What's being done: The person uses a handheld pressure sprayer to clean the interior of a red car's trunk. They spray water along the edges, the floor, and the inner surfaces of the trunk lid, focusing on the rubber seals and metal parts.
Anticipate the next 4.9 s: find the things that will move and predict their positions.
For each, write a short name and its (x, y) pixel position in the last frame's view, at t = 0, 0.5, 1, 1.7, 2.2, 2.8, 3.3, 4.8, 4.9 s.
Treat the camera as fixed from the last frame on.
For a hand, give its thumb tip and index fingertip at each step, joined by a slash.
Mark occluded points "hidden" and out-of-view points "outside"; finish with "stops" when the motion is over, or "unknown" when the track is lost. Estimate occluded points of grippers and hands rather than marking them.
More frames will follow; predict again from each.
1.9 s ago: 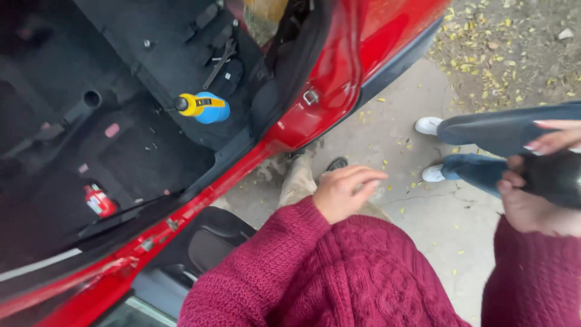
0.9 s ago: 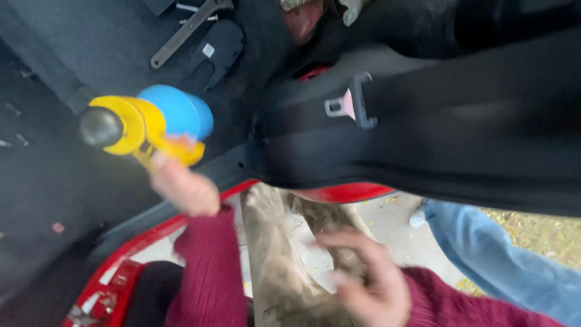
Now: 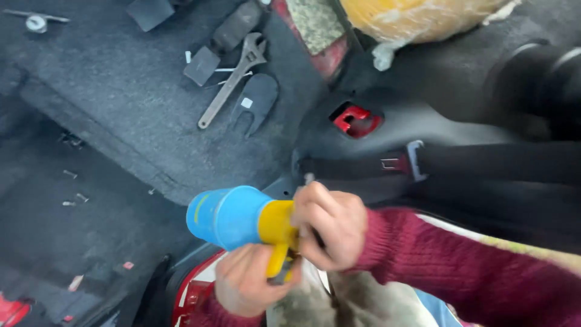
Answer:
blue and yellow pressure sprayer: (254, 221) (260, 192) (240, 199) (269, 182) (287, 186) (332, 139) (354, 100) outside outside
left hand: (294, 263)/(272, 259) (290, 257)/(281, 239) (286, 252)/(275, 233) (306, 237)/(289, 233) (304, 251)/(295, 232) (336, 215)/(314, 179) (340, 150)/(327, 137) outside outside
right hand: (312, 240)/(303, 226) (317, 201)/(320, 187) (338, 211)/(332, 202) (329, 192)/(330, 172) (362, 209)/(368, 184) (522, 104)/(508, 83) (571, 89)/(578, 58) (245, 56)/(240, 38) (242, 52)/(236, 37)

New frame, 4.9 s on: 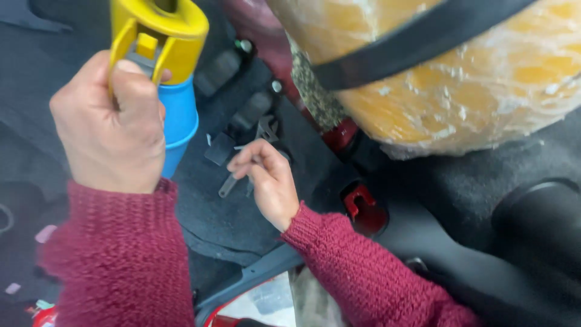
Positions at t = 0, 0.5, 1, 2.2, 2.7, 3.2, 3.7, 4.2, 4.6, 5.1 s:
blue and yellow pressure sprayer: (168, 80) outside outside outside outside hidden hidden hidden hidden outside
left hand: (127, 69)/(159, 82) outside outside unknown
right hand: (248, 169)/(242, 161) (169, 111)/(157, 95) (140, 96)/(118, 67) (139, 96)/(122, 74) (137, 101)/(124, 81) (140, 97)/(126, 78) (143, 100)/(129, 82) (143, 101)/(130, 81) (142, 96)/(127, 78) (144, 99)/(131, 81)

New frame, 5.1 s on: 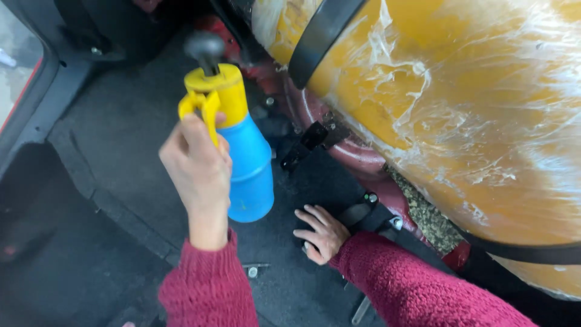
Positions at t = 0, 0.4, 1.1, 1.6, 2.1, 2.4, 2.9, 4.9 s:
blue and yellow pressure sprayer: (234, 136) (252, 64) (347, 235) outside outside outside outside outside
left hand: (185, 112)/(222, 123) (199, 76)/(240, 57) (334, 251)/(339, 248) outside outside outside outside unknown
right hand: (307, 245)/(297, 232) (308, 243)/(298, 231) (301, 250)/(294, 228) (339, 280)/(335, 262) outside outside outside outside

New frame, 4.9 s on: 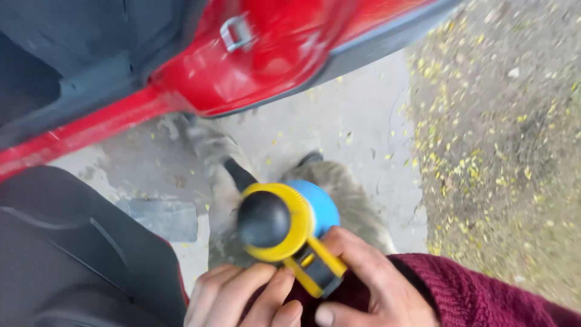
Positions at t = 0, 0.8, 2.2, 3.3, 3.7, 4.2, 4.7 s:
blue and yellow pressure sprayer: (290, 218) outside hidden hidden hidden hidden outside
right hand: (325, 314)/(317, 251) outside unknown

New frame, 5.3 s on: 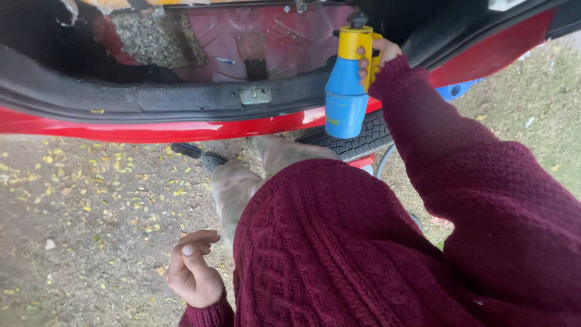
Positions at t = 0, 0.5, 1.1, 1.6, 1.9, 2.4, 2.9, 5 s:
blue and yellow pressure sprayer: (350, 77) (305, 76) (243, 33) (277, 21) (317, 31) (313, 28) (274, 20) hidden
left hand: (186, 245)/(207, 250) (184, 255)/(206, 258) (180, 258)/(204, 258) (178, 258)/(202, 260) (176, 243)/(200, 248) (175, 250)/(198, 254) (175, 265)/(200, 266) (167, 260)/(195, 255)
right hand: (371, 43)/(363, 52) (313, 37)/(306, 50) (219, 57)/(229, 51) (259, 33)/(265, 27) (315, 19)/(317, 25) (316, 16)/(314, 13) (269, 2)/(275, 14) unknown

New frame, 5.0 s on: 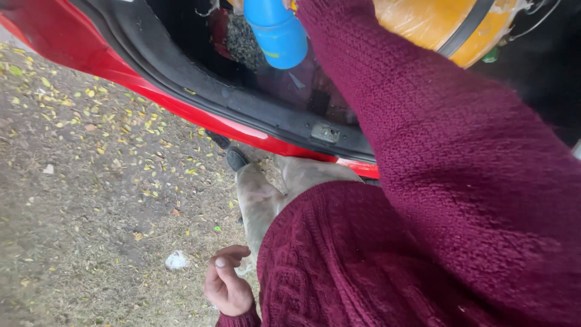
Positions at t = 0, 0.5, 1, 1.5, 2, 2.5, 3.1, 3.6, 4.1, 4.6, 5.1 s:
blue and yellow pressure sprayer: hidden hidden hidden outside outside (223, 7) (226, 120) (189, 125) (189, 126) (211, 155) (224, 168)
left hand: (218, 258)/(238, 261) (228, 260)/(248, 263) (242, 237)/(257, 246) (263, 161)/(271, 171) (270, 147)/(275, 162) (234, 152)/(237, 169) (197, 141)/(190, 121) (163, 102)/(158, 102) (157, 116)/(151, 114) (185, 124)/(205, 128) (198, 135)/(211, 140)

